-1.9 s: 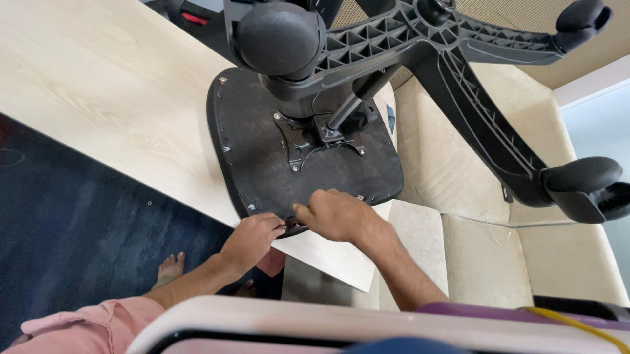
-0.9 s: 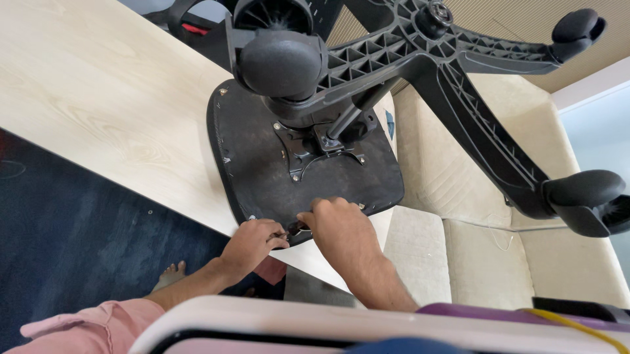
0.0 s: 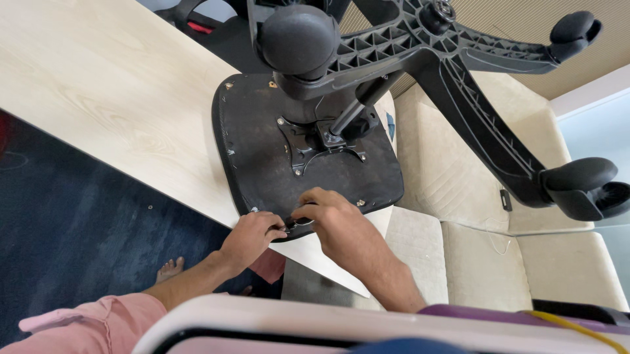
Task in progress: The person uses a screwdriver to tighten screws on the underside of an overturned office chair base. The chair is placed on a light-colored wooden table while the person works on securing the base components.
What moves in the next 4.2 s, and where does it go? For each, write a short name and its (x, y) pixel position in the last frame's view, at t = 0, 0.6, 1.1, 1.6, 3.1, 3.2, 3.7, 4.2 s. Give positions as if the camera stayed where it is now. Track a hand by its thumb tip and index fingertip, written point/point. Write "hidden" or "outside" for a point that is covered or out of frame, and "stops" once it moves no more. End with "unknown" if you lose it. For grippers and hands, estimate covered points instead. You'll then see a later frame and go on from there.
right hand: (316, 221)/(297, 216) (311, 233)/(305, 207) (300, 209)/(322, 219) (300, 213)/(313, 203) (302, 219)/(323, 223) (305, 211)/(328, 230) (327, 224)/(312, 206) (299, 200)/(321, 220)

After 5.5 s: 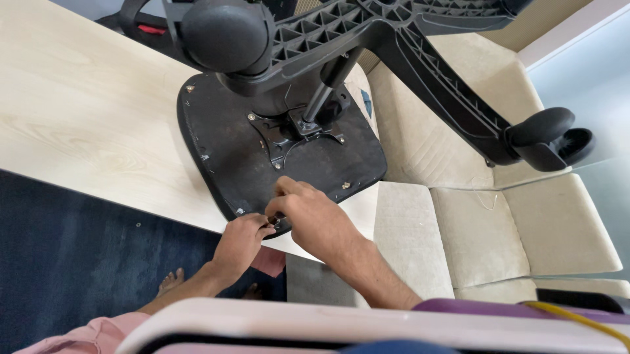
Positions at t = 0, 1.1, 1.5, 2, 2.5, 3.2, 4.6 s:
right hand: (292, 213)/(270, 213) (300, 219)/(285, 198) (274, 202)/(303, 211) (315, 220)/(288, 197) (289, 205)/(316, 216) (291, 236)/(294, 218) (278, 207)/(306, 226)

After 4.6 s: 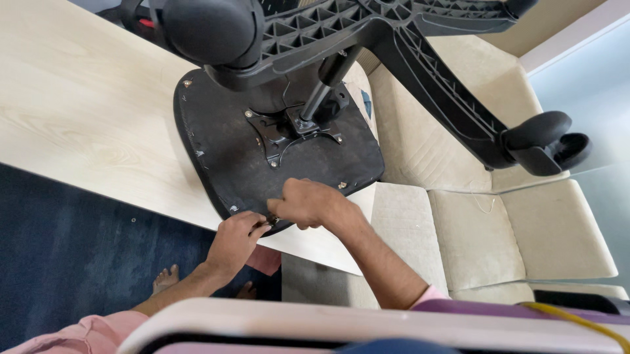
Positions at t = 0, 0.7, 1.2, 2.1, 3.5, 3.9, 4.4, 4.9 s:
black-handled screwdriver: (274, 217) (274, 219) (278, 212) (283, 209) (288, 210) (283, 214) (288, 209) (290, 205)
left hand: (268, 225)/(264, 220) (266, 229)/(265, 222) (267, 228)/(264, 224) (275, 222)/(271, 218) (300, 217)/(290, 199) (290, 223)/(291, 199) (294, 226)/(290, 192) (293, 225)/(286, 201)
right hand: (273, 205)/(302, 225) (278, 208)/(303, 219) (297, 209)/(280, 205) (295, 190)/(298, 185) (297, 189)/(317, 202) (308, 215)/(289, 212) (293, 214)/(294, 198) (291, 214)/(304, 210)

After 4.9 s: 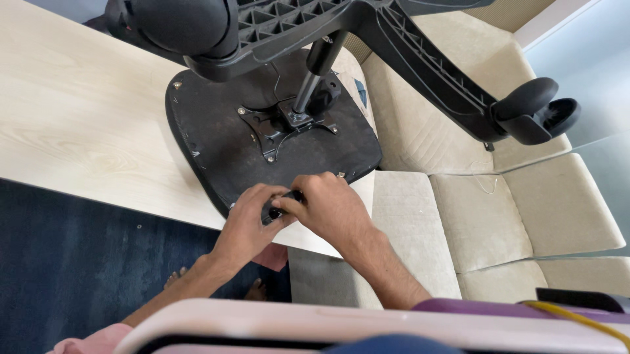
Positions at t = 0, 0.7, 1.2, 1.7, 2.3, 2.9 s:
right hand: (287, 209)/(300, 204) (289, 207)/(277, 194) (287, 213)/(274, 193) (288, 209)/(275, 192) (273, 203)/(285, 190) (288, 200)/(291, 183)

